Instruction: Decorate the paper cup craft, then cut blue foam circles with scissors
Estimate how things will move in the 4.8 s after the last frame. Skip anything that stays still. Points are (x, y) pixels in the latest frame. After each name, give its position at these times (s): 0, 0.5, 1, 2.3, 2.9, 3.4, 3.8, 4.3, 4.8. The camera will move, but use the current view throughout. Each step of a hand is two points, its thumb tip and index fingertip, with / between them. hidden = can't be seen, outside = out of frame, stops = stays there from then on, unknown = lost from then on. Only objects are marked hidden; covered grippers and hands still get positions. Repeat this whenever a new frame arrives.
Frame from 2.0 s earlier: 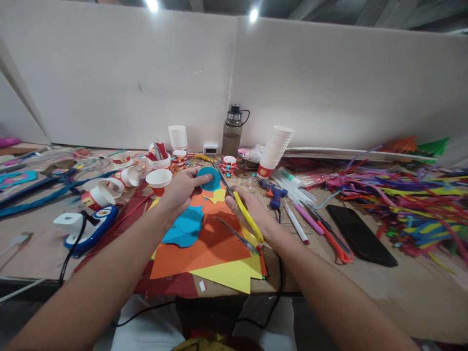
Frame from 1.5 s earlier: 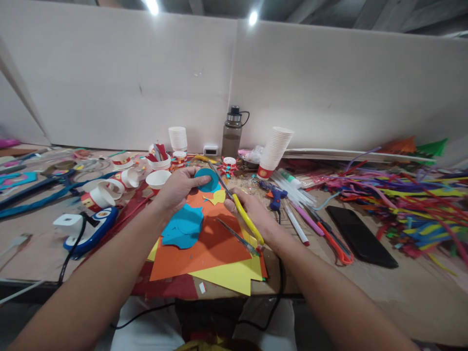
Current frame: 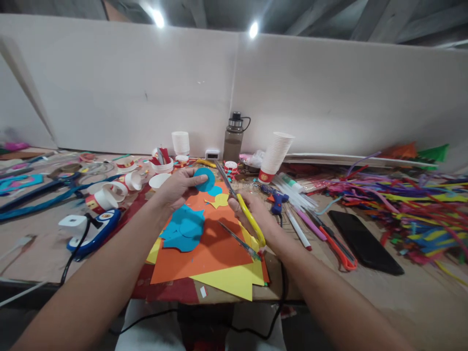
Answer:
large scissors with yellow and red handles: (238, 198) (239, 201) (237, 201) (258, 193) (260, 195) (258, 195) (253, 196) (255, 195) (258, 193)
large blue foam circle: (205, 179) (214, 182) (214, 183) (229, 197) (230, 197) (222, 193) (224, 194) (224, 193) (211, 185)
left hand: (211, 177)/(207, 179) (219, 178)/(213, 179) (218, 179)/(213, 180) (232, 194)/(230, 195) (234, 196)/(233, 199) (227, 189)/(223, 196) (228, 190)/(226, 195) (226, 190)/(225, 193) (212, 181)/(210, 181)
right hand: (227, 203)/(234, 208) (224, 204)/(228, 204) (224, 205)/(230, 208) (237, 194)/(245, 185) (237, 195)/(249, 187) (240, 189)/(245, 185) (230, 197)/(238, 187) (231, 197)/(239, 186) (240, 193)/(247, 186)

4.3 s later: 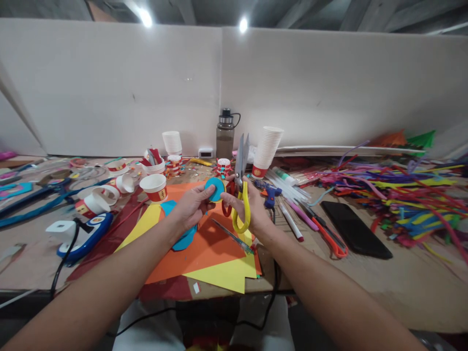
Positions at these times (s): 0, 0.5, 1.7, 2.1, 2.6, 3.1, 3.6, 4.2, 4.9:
large scissors with yellow and red handles: (241, 188) (246, 187) (255, 199) stops
large blue foam circle: (214, 189) (202, 182) (185, 171) (184, 171) (180, 169) (182, 171) (182, 170) (179, 169) (184, 169)
left hand: (216, 186)/(216, 189) (203, 178)/(201, 179) (185, 166)/(182, 168) (186, 165)/(182, 168) (180, 163)/(177, 167) (183, 165)/(179, 167) (183, 165)/(179, 168) (179, 164)/(175, 167) (184, 165)/(181, 167)
right hand: (220, 193)/(228, 181) (230, 189)/(238, 181) (216, 199)/(217, 190) (204, 202)/(204, 200) (200, 207)/(198, 210) (209, 209)/(209, 211) (203, 198)/(200, 196) (196, 213)/(193, 215) (188, 235)/(184, 214)

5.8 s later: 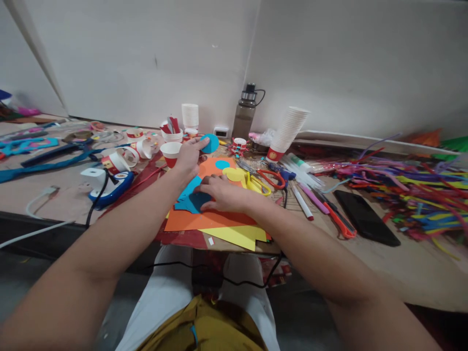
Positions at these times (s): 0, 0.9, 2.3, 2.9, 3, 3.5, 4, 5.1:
large scissors with yellow and red handles: (263, 180) (263, 180) (263, 180) (263, 180) (263, 180) (263, 180) (263, 180) (253, 166)
large blue foam circle: (209, 144) (207, 140) (227, 152) (233, 151) (233, 151) (232, 152) (226, 154) (218, 146)
pointed yellow foam scrap: hidden hidden (239, 141) (244, 141) (244, 141) (243, 142) (233, 141) (223, 131)
left hand: (210, 138)/(207, 141) (209, 135)/(202, 138) (229, 150)/(222, 150) (229, 145)/(229, 151) (229, 144)/(228, 152) (232, 149)/(229, 153) (230, 150)/(228, 153) (222, 142)/(216, 143)
right hand: (201, 209)/(196, 194) (234, 160)/(228, 155) (236, 145)/(236, 157) (236, 149)/(239, 155) (236, 148)/(239, 156) (235, 149)/(238, 156) (236, 147)/(236, 155) (246, 172)/(243, 151)

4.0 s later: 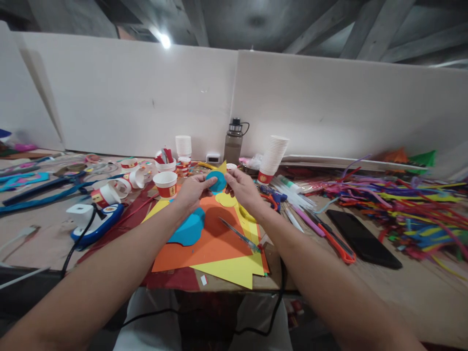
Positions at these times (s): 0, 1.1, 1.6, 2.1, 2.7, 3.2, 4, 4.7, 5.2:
large scissors with yellow and red handles: (268, 199) (241, 195) (234, 191) (233, 192) (233, 192) stops
large blue foam circle: (216, 181) (208, 174) (207, 173) (208, 174) (208, 174) (208, 174) (210, 175) stops
pointed yellow foam scrap: (222, 169) (212, 161) (211, 159) (210, 161) (211, 161) (212, 161) (218, 162) (221, 162) (222, 164)
left hand: (219, 178)/(218, 180) (211, 171)/(206, 172) (209, 169)/(206, 170) (210, 170)/(206, 170) (210, 170)/(207, 170) (211, 170)/(208, 170) (214, 171)/(211, 172) stops
right hand: (225, 174)/(226, 182) (236, 197)/(233, 177) (224, 194)/(228, 194) (223, 194)/(225, 194) (223, 195)/(229, 197) (224, 195)/(230, 197) stops

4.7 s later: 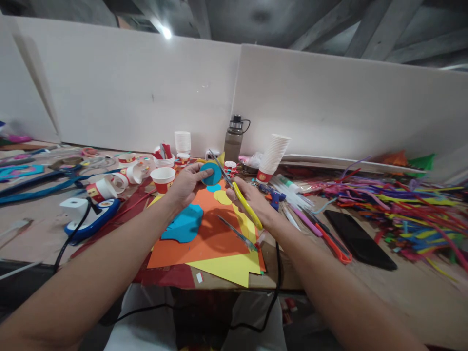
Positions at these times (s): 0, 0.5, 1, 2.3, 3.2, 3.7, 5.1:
large scissors with yellow and red handles: (235, 189) (236, 190) (236, 190) (239, 193) (248, 185) (247, 182) (235, 190)
large blue foam circle: (211, 174) (210, 174) (209, 175) (204, 172) (228, 189) (210, 175) (211, 174)
left hand: (214, 169)/(210, 171) (215, 169)/(210, 171) (214, 171)/(210, 173) (209, 168)/(206, 169) (234, 189)/(231, 188) (218, 172)/(213, 174) (220, 170)/(213, 172)
right hand: (224, 192)/(232, 195) (224, 193)/(232, 195) (226, 195)/(230, 194) (230, 197)/(229, 186) (234, 188)/(239, 175) (234, 187)/(236, 175) (225, 192)/(226, 196)

